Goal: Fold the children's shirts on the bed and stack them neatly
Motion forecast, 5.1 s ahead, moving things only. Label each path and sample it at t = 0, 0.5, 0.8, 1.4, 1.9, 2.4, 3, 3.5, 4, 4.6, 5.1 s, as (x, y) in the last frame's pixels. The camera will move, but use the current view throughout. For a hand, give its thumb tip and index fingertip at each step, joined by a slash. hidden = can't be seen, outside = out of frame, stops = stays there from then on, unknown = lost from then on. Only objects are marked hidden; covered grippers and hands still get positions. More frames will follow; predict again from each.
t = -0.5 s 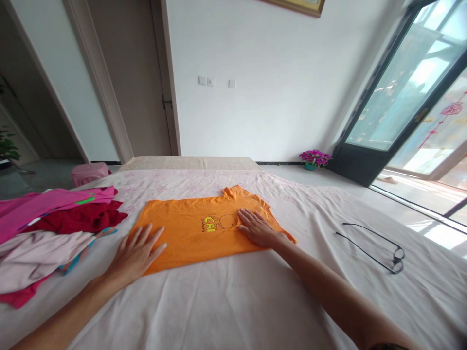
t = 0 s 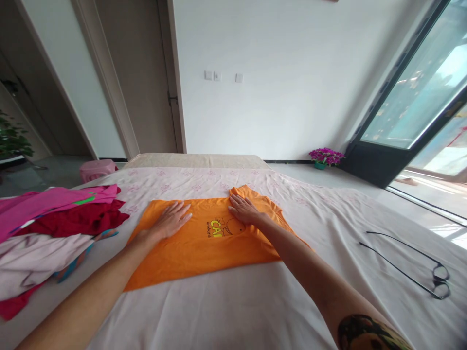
orange children's T-shirt: (209, 236) (204, 240) (203, 239) (205, 247) (204, 250) (204, 249) (201, 249) (198, 249) (212, 244) (210, 244) (208, 246)
left hand: (189, 216)/(188, 205) (157, 205)/(159, 198) (157, 205)/(158, 202) (137, 234)/(142, 228) (127, 255)/(133, 253) unknown
right hand: (229, 207)/(230, 198) (250, 191)/(246, 184) (243, 194)/(240, 192) (272, 217)/(265, 219) (289, 236)/(277, 234) (305, 239)/(294, 238) (281, 205)/(281, 208) (275, 210)/(276, 201) (260, 230)/(257, 218) (227, 248)/(231, 249) (230, 244)/(230, 246)

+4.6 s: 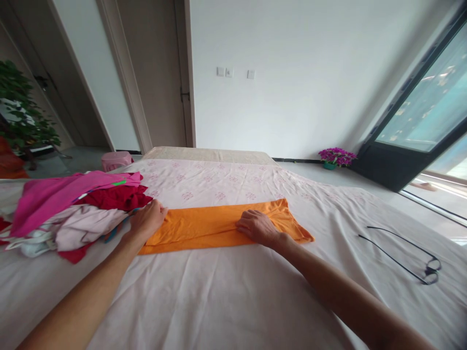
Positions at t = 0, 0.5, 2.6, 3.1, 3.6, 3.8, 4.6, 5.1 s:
right hand: (237, 228)/(241, 230) (240, 225)/(239, 227) (289, 196)/(284, 195) (297, 217)/(296, 215) (303, 231)/(296, 227) (298, 220)/(291, 216) (275, 208)/(273, 201) (274, 213)/(277, 203)

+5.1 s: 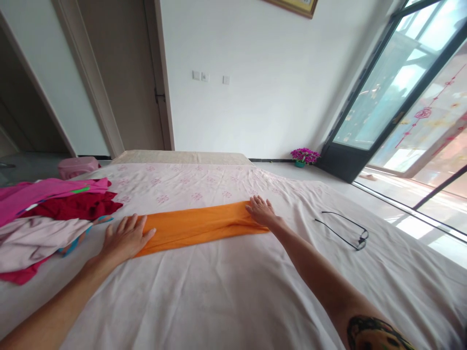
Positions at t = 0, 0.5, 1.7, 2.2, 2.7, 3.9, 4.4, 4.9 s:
orange children's T-shirt: (196, 227) (199, 225) (198, 225) (198, 225) (196, 227) (196, 225) (207, 221) (226, 218)
left hand: (153, 228)/(146, 217) (190, 226)/(185, 211) (149, 231)/(145, 216) (145, 231)/(143, 217) (116, 223)/(118, 219) (133, 217)/(136, 218) (164, 205)/(165, 203) (211, 214)/(208, 211)
right hand: (246, 207)/(249, 198) (219, 217)/(222, 205) (247, 211)/(252, 202) (248, 211)/(252, 202) (248, 210)/(252, 202) (202, 222)/(202, 207) (189, 225)/(187, 214) (208, 200)/(201, 207)

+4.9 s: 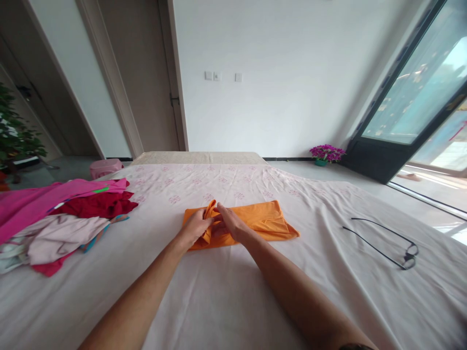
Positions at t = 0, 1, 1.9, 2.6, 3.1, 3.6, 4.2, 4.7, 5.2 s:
orange children's T-shirt: (237, 223) (238, 224) (230, 226) (202, 229) stops
left hand: (221, 218)/(218, 214) (213, 223)/(207, 212) unknown
right hand: (218, 203)/(211, 210) (217, 214)/(215, 200) (247, 199)/(244, 193) (230, 210)/(236, 198) (243, 206)/(242, 200) (253, 203)/(250, 208) (250, 209)/(251, 207) (247, 209)/(245, 206) (242, 214)/(238, 211)

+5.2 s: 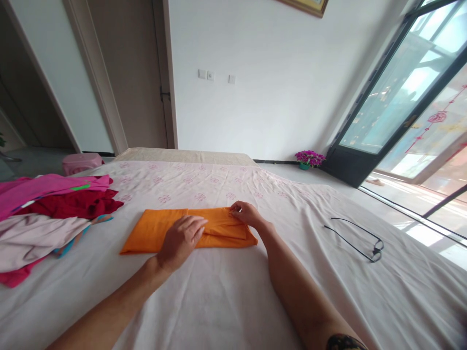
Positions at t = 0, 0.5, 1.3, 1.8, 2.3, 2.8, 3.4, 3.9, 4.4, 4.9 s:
left hand: (202, 228)/(208, 222) (254, 241)/(253, 240) (226, 234)/(223, 236) (222, 236)/(230, 224) (221, 237)/(226, 224) (221, 238)/(228, 224) (225, 236)/(236, 218) (224, 236)/(236, 215) (223, 236)/(236, 218) (225, 237)/(230, 216)
right hand: (234, 214)/(231, 210) (237, 212)/(232, 210) (230, 203)/(226, 204) (222, 210)/(221, 206) (231, 209)/(223, 203) (230, 200)/(226, 197) (231, 199)/(232, 198) (232, 206)/(225, 202) (229, 205)/(229, 211) (231, 199)/(227, 195)

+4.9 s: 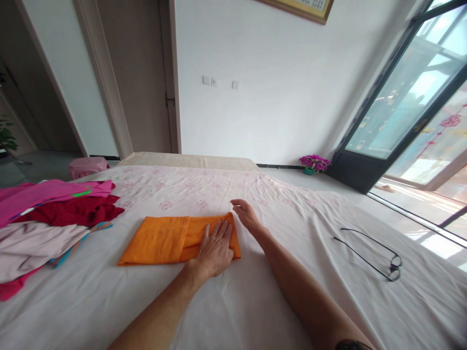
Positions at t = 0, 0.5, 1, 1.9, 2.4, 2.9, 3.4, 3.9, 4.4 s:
orange children's T-shirt: (184, 239) (185, 239) (186, 239) (185, 239) (183, 239) (178, 235) (170, 236) (167, 237) (177, 240)
left hand: (227, 249)/(233, 226) (222, 252)/(222, 233) (168, 238)/(174, 228) (226, 268)/(235, 256) (218, 268)/(231, 252) (181, 247)/(197, 239) (170, 248)/(183, 242) (184, 241)/(192, 230) (161, 231)/(169, 223)
right hand: (234, 206)/(230, 202) (221, 230)/(222, 217) (218, 232)/(221, 217) (227, 229)/(220, 223) (228, 229)/(234, 226) (226, 227)/(230, 217) (206, 224)/(209, 218) (204, 225)/(200, 221) (203, 236)/(208, 213)

